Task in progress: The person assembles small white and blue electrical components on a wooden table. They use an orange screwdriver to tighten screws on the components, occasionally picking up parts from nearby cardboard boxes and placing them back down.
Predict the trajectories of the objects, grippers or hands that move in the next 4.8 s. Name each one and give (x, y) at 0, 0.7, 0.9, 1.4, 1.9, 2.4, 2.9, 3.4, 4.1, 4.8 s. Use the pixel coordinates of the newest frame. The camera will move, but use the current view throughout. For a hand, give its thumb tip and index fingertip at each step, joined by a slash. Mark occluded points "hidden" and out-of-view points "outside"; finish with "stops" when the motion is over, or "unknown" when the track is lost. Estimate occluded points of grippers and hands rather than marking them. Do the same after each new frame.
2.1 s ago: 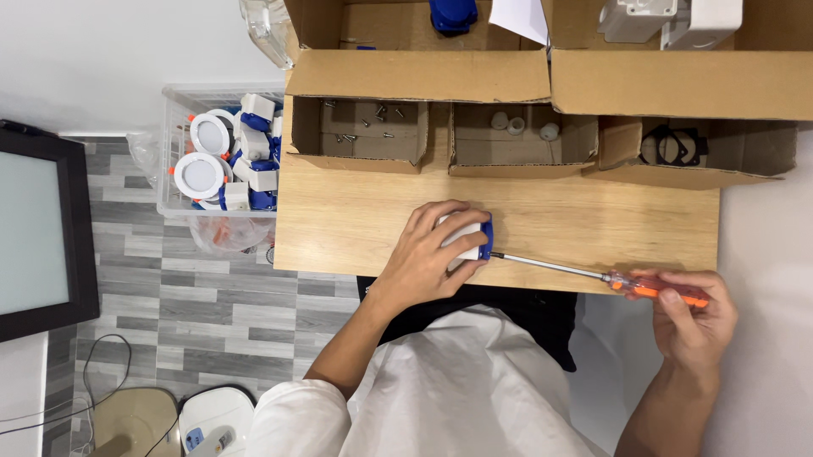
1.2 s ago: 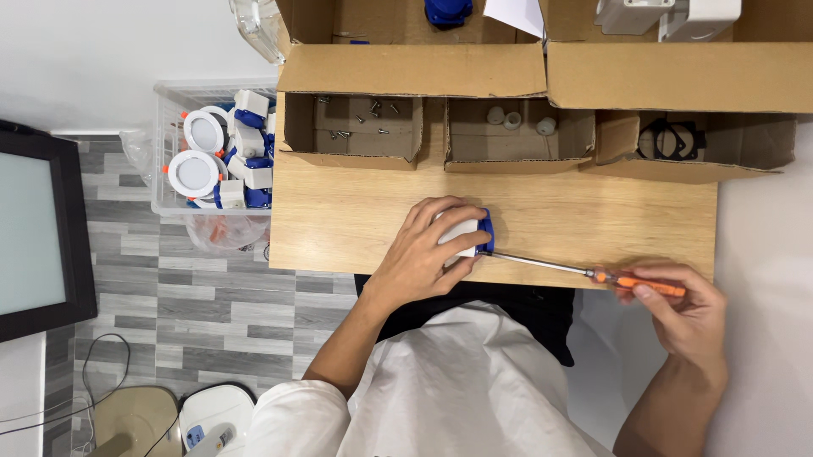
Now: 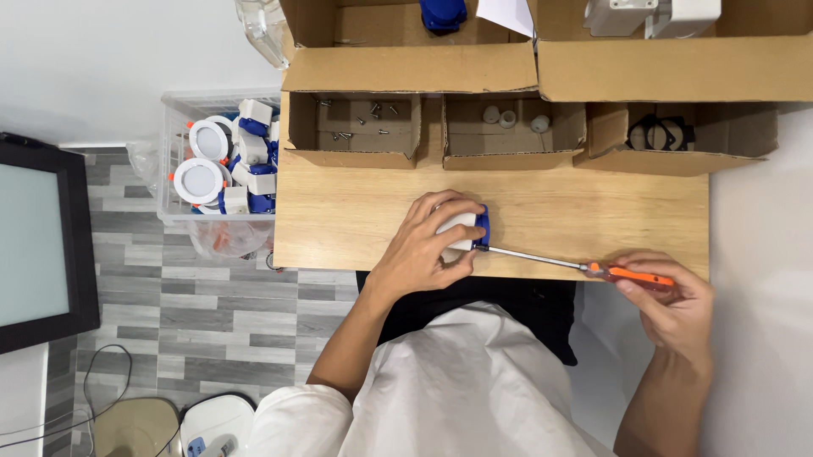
orange-handled screwdriver: (592, 268) (583, 285) (583, 283) (585, 288) (585, 285) (590, 286) (610, 291) (593, 249) (556, 219) (556, 219)
white plastic socket housing: (455, 230) (451, 249) (451, 253) (449, 253) (450, 253) (449, 254) (447, 246) (443, 246) (452, 255) (418, 230)
blue flip-lid socket with black back: (481, 227) (475, 250) (476, 253) (474, 255) (475, 252) (476, 253) (475, 245) (472, 249) (474, 254) (483, 254)
left hand: (469, 249)/(481, 237) (465, 270)/(475, 256) (463, 273)/(472, 263) (462, 274)/(473, 262) (461, 271)/(472, 263) (467, 270)/(472, 264) (483, 271)/(474, 274) (378, 126)/(361, 121) (475, 256)/(469, 226) (428, 214)/(431, 199)
right hand: (621, 285)/(631, 271) (630, 283)/(606, 283) (616, 299)/(619, 288) (614, 304)/(619, 295) (617, 303)/(620, 292) (619, 303)/(619, 290) (633, 315)/(651, 302) (614, 267)/(629, 262) (517, 266)/(525, 235) (477, 277)/(486, 224)

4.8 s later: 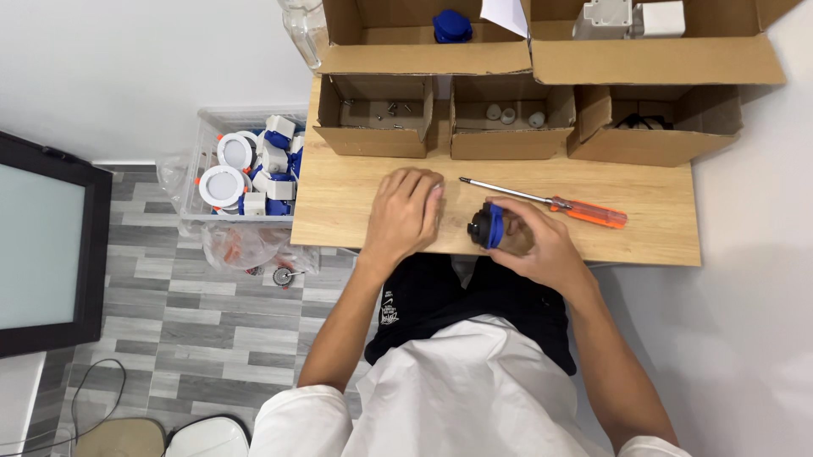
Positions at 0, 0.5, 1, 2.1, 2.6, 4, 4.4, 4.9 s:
orange-handled screwdriver: (556, 204) (556, 204) (556, 204) (546, 203) (558, 256) (511, 310) (503, 323) (503, 316)
blue flip-lid socket with black back: (488, 226) (511, 245) (593, 253) (460, 257) (473, 253) stops
left hand: (438, 191)/(441, 181) (499, 225)/(503, 224) (614, 127)/(620, 121) (452, 276)/(449, 234) (452, 249)/(479, 222) (458, 245)/(478, 242) (452, 244)/(471, 244) (452, 243)/(472, 244)
right hand: (482, 250)/(490, 197) (495, 267)/(526, 215) (569, 271)/(624, 237) (524, 218)/(527, 188) (555, 258)/(547, 237) (515, 325)/(510, 298) (509, 332)/(502, 295) (507, 330)/(502, 298)

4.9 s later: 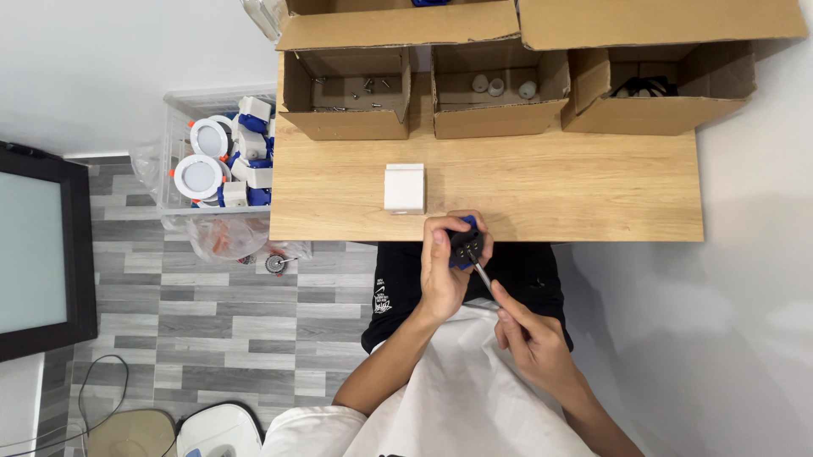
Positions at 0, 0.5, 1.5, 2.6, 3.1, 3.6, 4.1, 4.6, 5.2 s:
orange-handled screwdriver: (499, 303) (496, 322) (493, 306) (559, 218) (557, 198) stops
blue flip-lid socket with black back: (465, 244) (464, 248) (462, 242) (361, 250) (433, 256) (463, 250) (473, 264) stops
left hand: (440, 233)/(463, 232) (438, 233)/(461, 237) (437, 238)/(460, 232) (345, 269)/(344, 216) (435, 281)/(429, 227) (433, 235)/(476, 216) (436, 238)/(480, 243) (449, 239)/(491, 256) (439, 235)/(470, 244)
right hand: (504, 317)/(497, 285) (503, 325)/(486, 290) (496, 320)/(490, 289) (552, 223)/(542, 209) (534, 197)/(524, 193) (485, 270)/(490, 216) (482, 273)/(475, 242) (509, 209)/(512, 252) (461, 296)/(468, 247)

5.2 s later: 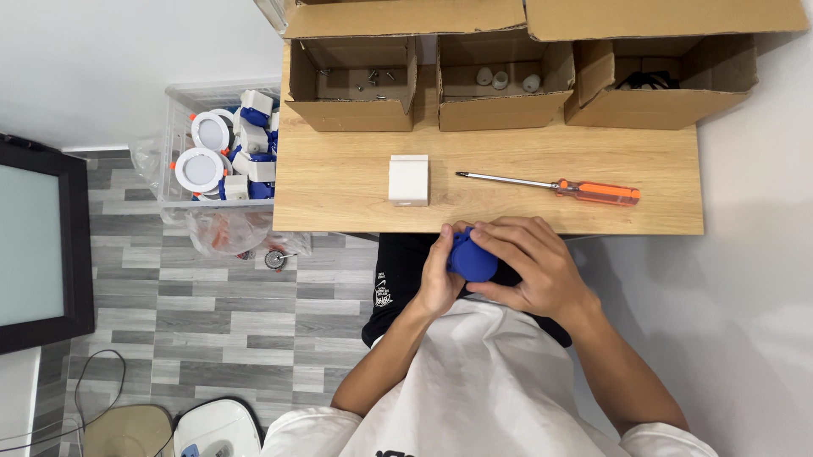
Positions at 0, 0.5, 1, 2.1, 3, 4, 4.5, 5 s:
blue flip-lid socket with black back: (473, 256) (469, 257) (478, 258) (487, 251) (483, 249) (481, 251) (479, 237) outside
left hand: (441, 226)/(472, 235) (445, 235)/(487, 242) (497, 284)/(479, 227) (480, 271)/(477, 227) (482, 271)/(474, 222) (476, 264)/(471, 222) (483, 254)/(488, 235) outside
right hand: (465, 282)/(472, 234) (465, 278)/(473, 238) (514, 266)/(504, 225) (508, 263)/(508, 227) (508, 262)/(509, 230) (501, 265)/(502, 234) (492, 259)/(495, 237) (505, 252)/(501, 234)

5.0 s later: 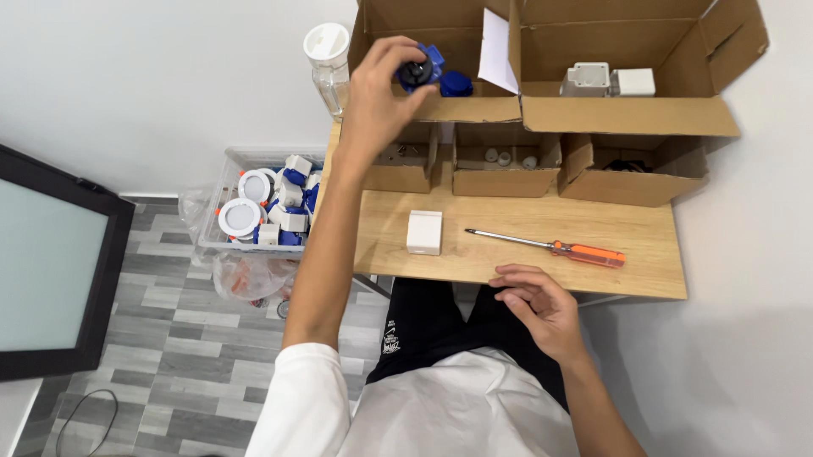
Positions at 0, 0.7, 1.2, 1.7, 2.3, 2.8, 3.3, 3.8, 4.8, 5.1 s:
white plastic socket housing: (424, 232) (424, 231) (458, 275) (485, 305) (487, 304) (490, 310) (478, 312) (480, 307) (480, 311) (479, 303)
blue flip-lid socket with black back: (419, 69) (428, 87) (434, 100) stops
left hand: (435, 87)/(422, 61) (450, 243)/(439, 202) (460, 296)/(454, 247) (488, 335)/(474, 280) (482, 336)/(471, 277) (458, 315)/(474, 270) (463, 317)/(476, 272) (480, 340)/(458, 272) (468, 317)/(472, 274) (481, 334)/(467, 272)
right hand: (508, 298)/(505, 281) (508, 301)/(504, 286) (506, 295)/(496, 274) (528, 310)/(504, 270) (514, 314)/(510, 274) (505, 333)/(509, 294) (486, 334)/(494, 300) (494, 339)/(503, 277) (482, 329)/(480, 290) (481, 334)/(496, 271)

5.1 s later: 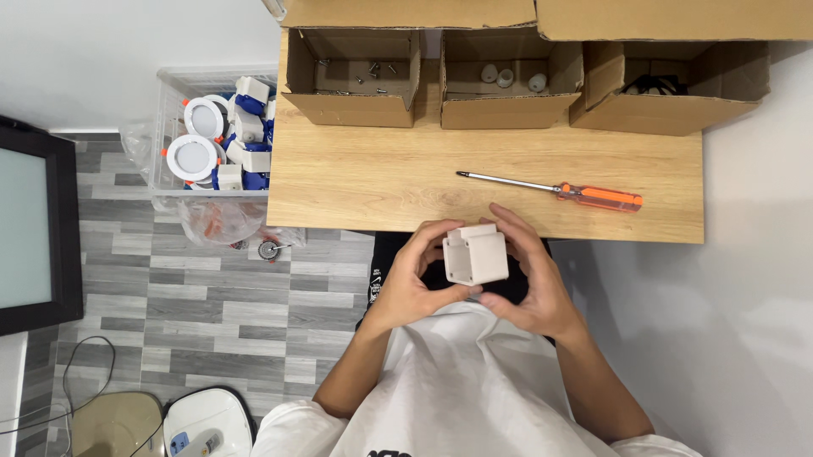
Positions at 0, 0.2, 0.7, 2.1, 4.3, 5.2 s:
white plastic socket housing: (475, 255) (474, 258) (478, 259) (485, 231) hidden hidden
left hand: (479, 293)/(463, 222) (476, 285)/(474, 232) (478, 289)/(463, 218) (472, 262)/(449, 218) (239, 202)/(234, 186) (234, 180)/(215, 162)
right hand: (480, 296)/(498, 222) (482, 279)/(501, 216) (482, 281)/(489, 233) (498, 266)/(506, 206) unknown

